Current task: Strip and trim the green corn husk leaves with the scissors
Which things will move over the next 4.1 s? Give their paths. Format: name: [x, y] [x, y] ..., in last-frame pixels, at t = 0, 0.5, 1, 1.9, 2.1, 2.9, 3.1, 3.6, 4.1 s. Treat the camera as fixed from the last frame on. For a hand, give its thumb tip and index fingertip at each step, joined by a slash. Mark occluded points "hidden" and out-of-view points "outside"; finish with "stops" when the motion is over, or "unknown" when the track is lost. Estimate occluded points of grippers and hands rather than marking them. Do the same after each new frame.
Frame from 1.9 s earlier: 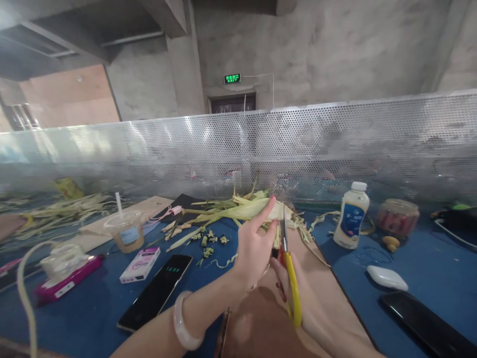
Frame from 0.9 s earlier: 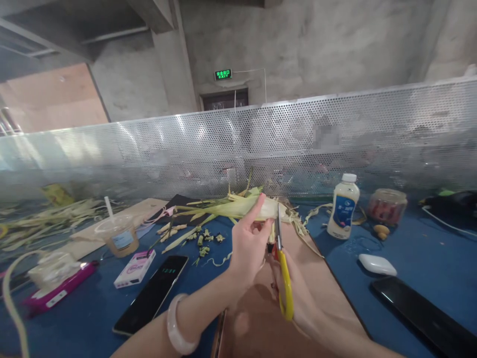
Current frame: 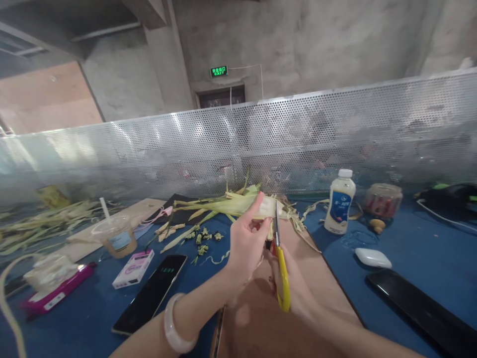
scissors with red and yellow handles: [279, 249] [280, 249] [283, 248] [284, 249] [285, 248] stops
broad green corn husk leaf: [242, 204] [244, 205] [247, 206] [249, 208] [248, 207] [250, 208] [250, 207] [254, 209] [253, 205]
left hand: [271, 219]/[261, 195] [271, 220]/[262, 195] [275, 224]/[264, 198] [276, 226]/[266, 200] [276, 226]/[267, 200] [277, 229]/[271, 203] [277, 230]/[271, 203] [278, 232]/[273, 206] [279, 229]/[275, 202]
right hand: [268, 253]/[269, 260] [272, 252]/[272, 263] [269, 247]/[270, 255] [269, 247]/[269, 256] [267, 247]/[270, 255] [268, 246]/[270, 251] [269, 246]/[269, 251] [273, 243]/[272, 248] [269, 246]/[269, 252]

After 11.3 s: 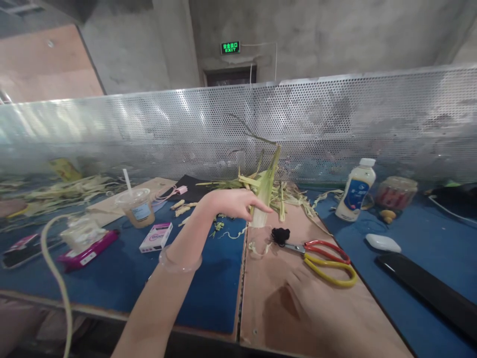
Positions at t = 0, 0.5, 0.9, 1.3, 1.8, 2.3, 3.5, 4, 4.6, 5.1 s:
broad green corn husk leaf: [265, 190] [265, 190] [263, 188] [258, 185] [258, 184] [257, 182] [245, 177] [246, 178] [250, 185] [256, 176]
small pale husk offcut: [252, 247] [252, 247] [252, 247] [241, 245] [235, 260] [237, 251] hidden hidden hidden hidden
left hand: [252, 221]/[272, 212] [251, 221]/[273, 212] [250, 220]/[272, 209] [246, 217]/[268, 206] [245, 217]/[267, 205] [244, 215]/[266, 204] [235, 208]/[255, 196] [234, 209]/[255, 197] [239, 213]/[259, 204] [252, 208]/[274, 192]
right hand: [291, 298]/[279, 298] [303, 316]/[292, 320] [267, 300]/[260, 311] [242, 242]/[241, 244] [239, 258]/[235, 264] [239, 245]/[237, 250] [210, 325]/[214, 318] [219, 323]/[225, 322] outside [251, 259]/[249, 258]

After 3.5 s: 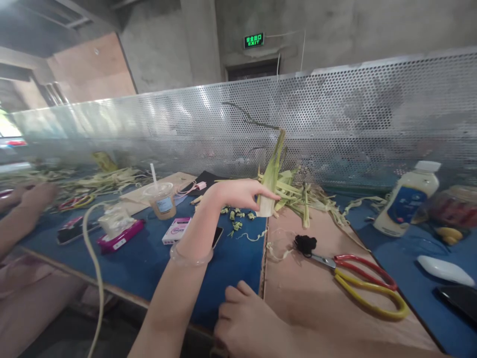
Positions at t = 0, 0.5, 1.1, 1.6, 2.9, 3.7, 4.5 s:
scissors with red and yellow handles: [344, 271] [344, 271] [344, 271] [344, 271] hidden [373, 242] [357, 233]
broad green corn husk leaf: [271, 176] [272, 178] [276, 186] [285, 176] [288, 204] [291, 190] [320, 200]
left hand: [259, 210]/[281, 198] [257, 210]/[280, 199] [263, 216]/[285, 207] [280, 212]/[305, 196] [292, 207]/[294, 196] [294, 198]/[291, 200] [319, 205]/[312, 212]
right hand: [227, 330]/[232, 322] [237, 329]/[244, 330] outside [277, 269]/[274, 267] unknown

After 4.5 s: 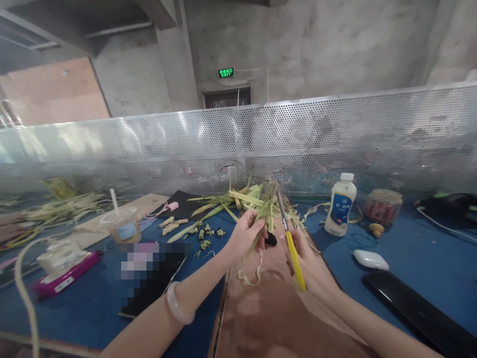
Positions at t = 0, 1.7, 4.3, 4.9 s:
scissors with red and yellow handles: [290, 240] hidden [381, 302] [268, 266]
broad green corn husk leaf: [266, 214] [290, 304] [253, 217] [219, 208]
left hand: [265, 218]/[261, 224] [308, 319]/[292, 311] [256, 216]/[254, 217] [211, 193]/[208, 201]

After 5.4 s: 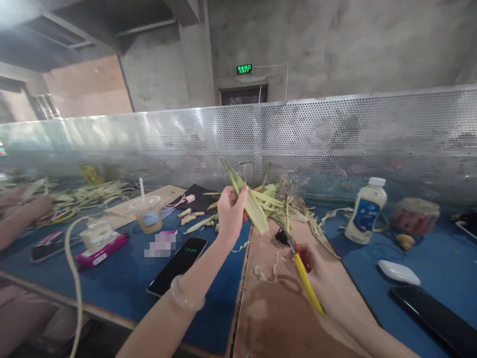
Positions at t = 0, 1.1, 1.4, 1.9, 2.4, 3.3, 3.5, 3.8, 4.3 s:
scissors with red and yellow handles: [297, 258] [327, 246] [334, 267] [366, 288] stops
broad green corn husk leaf: [250, 203] [284, 237] [292, 247] [313, 278] [308, 275] [305, 266] [298, 257] [295, 252] [295, 248]
left hand: [248, 191]/[244, 197] [290, 226]/[280, 221] [297, 235]/[291, 235] [312, 254]/[310, 260] [307, 249]/[304, 254] [298, 240]/[293, 246] [289, 234]/[285, 240] [288, 233]/[284, 239] [284, 228]/[280, 234]
right hand: [288, 261]/[291, 257] [318, 249]/[323, 247] [330, 260]/[334, 263] [312, 240]/[311, 253] [312, 239]/[307, 250] [313, 239]/[305, 248] [301, 245]/[301, 256] [303, 244]/[298, 250] [326, 233]/[320, 241]

